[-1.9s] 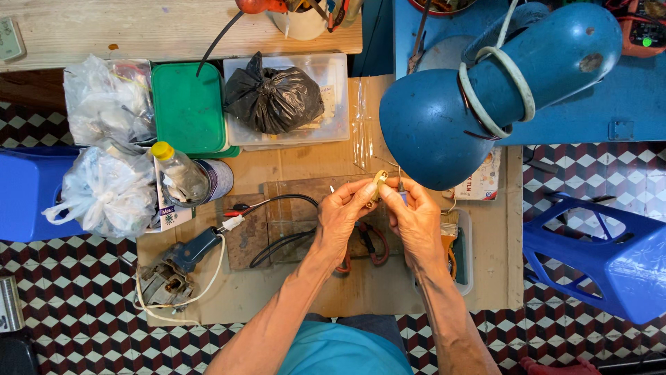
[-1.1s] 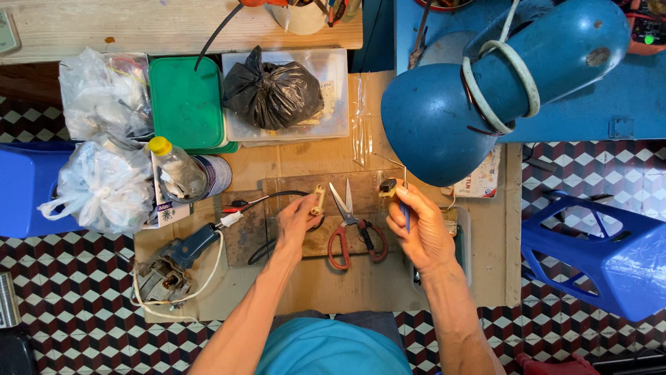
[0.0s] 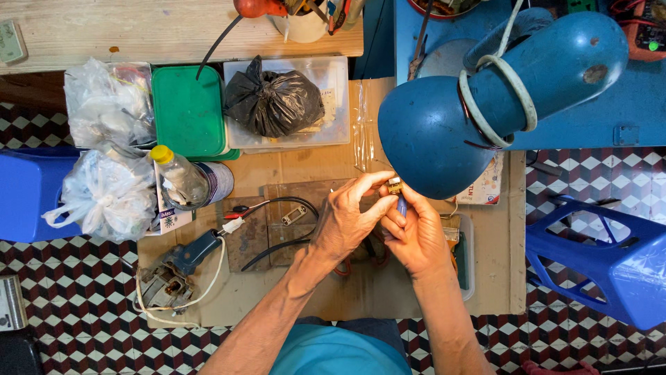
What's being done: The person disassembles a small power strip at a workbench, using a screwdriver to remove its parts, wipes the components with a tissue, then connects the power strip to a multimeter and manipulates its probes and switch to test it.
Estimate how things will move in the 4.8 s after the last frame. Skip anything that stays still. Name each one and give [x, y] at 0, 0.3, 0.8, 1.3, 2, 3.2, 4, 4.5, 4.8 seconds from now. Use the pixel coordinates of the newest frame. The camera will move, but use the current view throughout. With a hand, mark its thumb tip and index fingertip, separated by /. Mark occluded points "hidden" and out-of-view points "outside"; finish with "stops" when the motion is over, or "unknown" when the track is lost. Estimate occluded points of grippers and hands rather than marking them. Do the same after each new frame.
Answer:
small black and tan switch: [394, 186] [392, 188] [385, 184] [381, 185] [382, 189] [381, 187] [383, 189] stops
small blue-handled screwdriver: [402, 202] [399, 203] [391, 205] [406, 209] [402, 213] [406, 218] [405, 219] [405, 221] [402, 216]
left hand: [392, 199]/[389, 172] [386, 200]/[387, 176] [390, 194]/[388, 172] [390, 195]/[381, 171] [381, 204]/[378, 176] [374, 199]/[377, 176] [376, 200]/[378, 174] [377, 203]/[378, 174] [383, 206]/[380, 179]
right hand: [408, 185]/[395, 184] [405, 185]/[392, 184] [396, 182]/[369, 187] [403, 185]/[393, 180] [397, 187]/[387, 188] [399, 189]/[389, 187] [402, 190]/[392, 190] [400, 193]/[388, 193] [404, 194]/[390, 196]

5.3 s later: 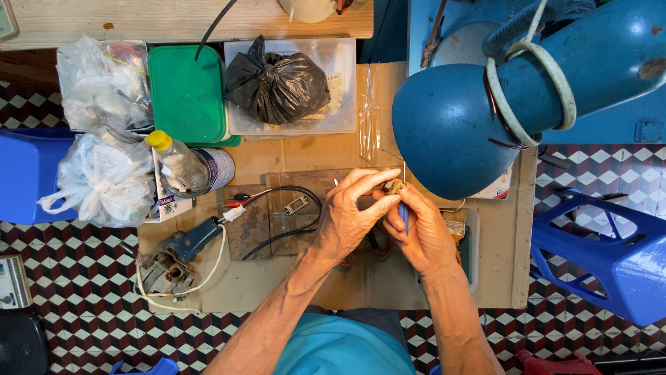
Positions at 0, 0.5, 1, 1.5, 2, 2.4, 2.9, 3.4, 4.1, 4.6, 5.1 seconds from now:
small black and tan switch: [394, 187] [394, 190] [392, 191] [392, 194] [392, 195] [343, 202] [247, 227] [166, 259] [136, 250] [275, 238] [384, 231]
small blue-handled screwdriver: [404, 208] [404, 209] [404, 210] [402, 213] [401, 213] [392, 192] hidden hidden hidden hidden [384, 268]
white tissue: hidden hidden hidden hidden hidden hidden [160, 165] [153, 160] [112, 168] [259, 225] [395, 189]
left hand: [395, 199]/[394, 171] [395, 202]/[392, 176] [395, 204]/[390, 179] [394, 209]/[390, 183] [385, 206]/[386, 186] [342, 212]/[337, 199] [250, 239]/[240, 228] [177, 267]/[161, 257] [145, 257]/[125, 247] [285, 249]/[271, 230] [385, 240]/[378, 207]
right hand: [408, 187]/[389, 190] [409, 188]/[393, 189] [406, 189]/[390, 189] [405, 190]/[389, 189] [402, 195]/[388, 196] [382, 195]/[382, 196] [343, 206]/[347, 186] [163, 174]/[166, 166] [127, 166]/[129, 158] [283, 248]/[286, 230] [409, 224]/[402, 213]

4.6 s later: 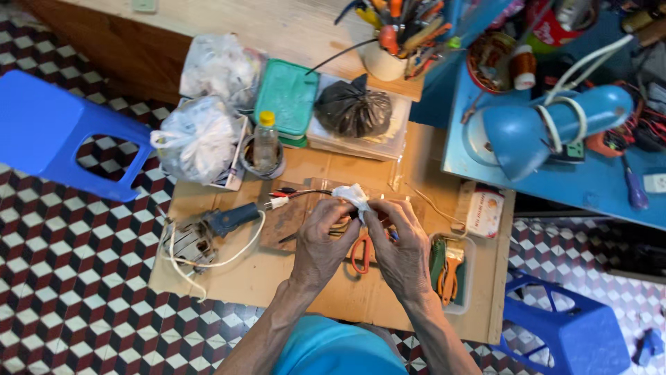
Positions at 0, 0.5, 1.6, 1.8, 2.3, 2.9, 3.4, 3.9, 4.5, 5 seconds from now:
small black and tan switch: [354, 213] [431, 225] [408, 223] [407, 226] [411, 233] [416, 240] [414, 241] [416, 241] [422, 242] [430, 249]
white tissue: [352, 197] [434, 203] [421, 218] [417, 217] [415, 223] [426, 231] [427, 235] [422, 231] [422, 229] [423, 239]
left hand: [358, 223]/[354, 205] [430, 233]/[431, 206] [407, 211]/[412, 208] [408, 217]/[409, 211] [409, 226]/[409, 219] [415, 237]/[414, 228] [410, 236]/[407, 222] [411, 244]/[408, 228] [419, 251]/[421, 236] [424, 255]/[430, 239]
right hand: [366, 216]/[372, 204] [442, 229]/[434, 222] [423, 232]/[422, 224] [416, 234]/[418, 226] [417, 231]/[414, 225] [434, 224]/[426, 228] [436, 243]/[427, 236] [423, 241]/[416, 238] [435, 243]/[425, 233] [436, 244]/[422, 242]

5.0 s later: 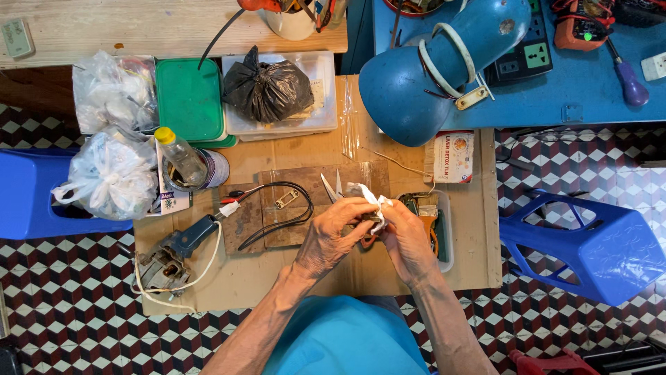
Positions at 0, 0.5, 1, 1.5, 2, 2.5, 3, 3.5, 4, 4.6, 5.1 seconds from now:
small black and tan switch: [376, 217] [372, 212] [371, 212] [370, 216] [361, 207] [361, 205] [370, 191] [381, 184] [382, 188] [380, 186] [377, 184]
white tissue: [375, 203] [367, 187] [373, 191] [390, 188] [396, 219] [378, 229] [385, 219] [393, 212] [393, 214] stops
left hand: [369, 224]/[372, 205] [363, 214]/[364, 193] [365, 219]/[369, 196] [372, 232]/[365, 197] [363, 222]/[357, 191] [359, 219]/[356, 199] [370, 205]/[365, 186] [377, 196]/[374, 179] [378, 198]/[377, 181] [377, 198]/[373, 180] [375, 195]/[369, 178]
right hand: [388, 205]/[375, 206] [382, 210]/[373, 198] [379, 206]/[377, 200] [396, 200]/[396, 188] [407, 212]/[395, 208] [378, 212]/[372, 201] [374, 207]/[380, 185] [389, 198]/[393, 183] stops

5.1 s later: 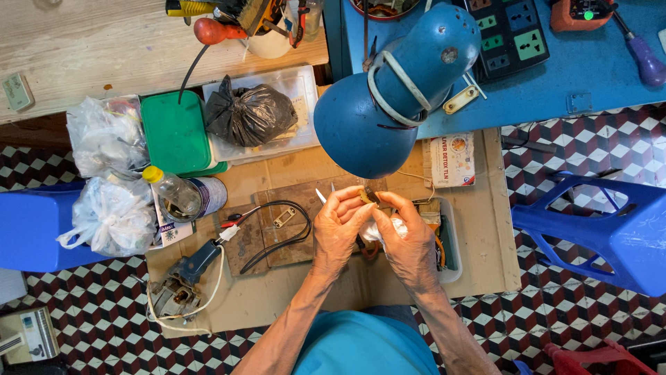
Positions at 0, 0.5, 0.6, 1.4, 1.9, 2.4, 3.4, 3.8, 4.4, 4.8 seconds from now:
small black and tan switch: [368, 196] [368, 196] [368, 196] [370, 199] [366, 200] [367, 199] [350, 194] [346, 195] [337, 174] [336, 176]
white tissue: [382, 228] [383, 226] [383, 226] [382, 228] [383, 230] [380, 229] [377, 230] [377, 230] [384, 211] [380, 211]
left hand: [368, 208]/[361, 189] [366, 207]/[360, 188] [365, 206]/[361, 188] [356, 206]/[360, 189] [351, 209]/[356, 193] [359, 217]/[357, 200] [332, 200]/[343, 184] [331, 197]/[344, 184] [325, 175]/[334, 166] [325, 175]/[336, 171]
right hand: [376, 214]/[383, 195] [378, 212]/[383, 195] [375, 213]/[382, 194] [380, 212]/[384, 191] [375, 215]/[383, 197] [375, 209]/[374, 198] [379, 209]/[374, 205] [376, 210]/[369, 206] [382, 200]/[379, 191] [376, 207]/[373, 192]

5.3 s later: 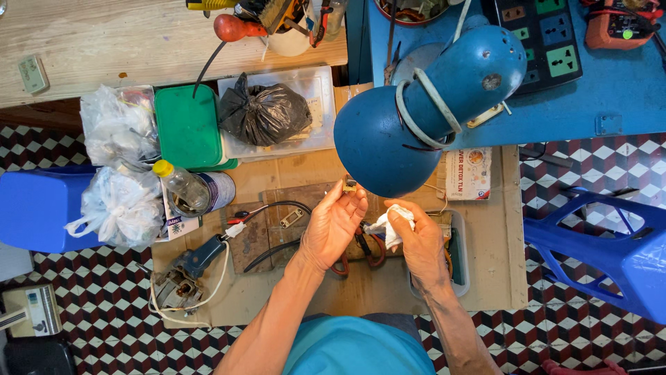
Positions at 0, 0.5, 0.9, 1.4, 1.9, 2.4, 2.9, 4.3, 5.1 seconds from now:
small black and tan switch: [350, 184] [355, 186] [356, 185] [354, 184] [340, 169] [336, 177] [332, 177] [330, 180] [336, 177]
left hand: [337, 182]/[350, 179] [340, 182]/[355, 173] [341, 185]/[354, 173] [341, 184]/[353, 174] [326, 169]/[339, 165] [323, 176]/[333, 168] [320, 176]/[331, 172] [318, 179]/[330, 173] [324, 176]/[335, 170]
right hand: [392, 213]/[385, 203] [396, 210]/[388, 200] [397, 211]/[390, 200] [395, 210]/[389, 199] [382, 205]/[378, 197] [380, 207]/[375, 196] [379, 210]/[376, 198] stops

